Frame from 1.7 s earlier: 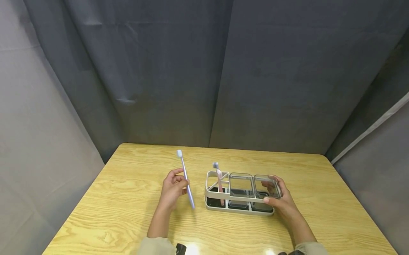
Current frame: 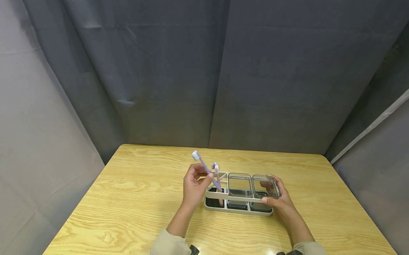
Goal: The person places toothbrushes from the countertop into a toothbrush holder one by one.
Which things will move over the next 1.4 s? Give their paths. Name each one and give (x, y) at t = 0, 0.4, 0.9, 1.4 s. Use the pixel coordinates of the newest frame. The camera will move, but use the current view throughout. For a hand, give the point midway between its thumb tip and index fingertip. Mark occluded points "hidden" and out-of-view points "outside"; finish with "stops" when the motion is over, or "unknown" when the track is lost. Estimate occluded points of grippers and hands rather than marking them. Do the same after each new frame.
blue toothbrush: (207, 173) (215, 177) (217, 182) (220, 187)

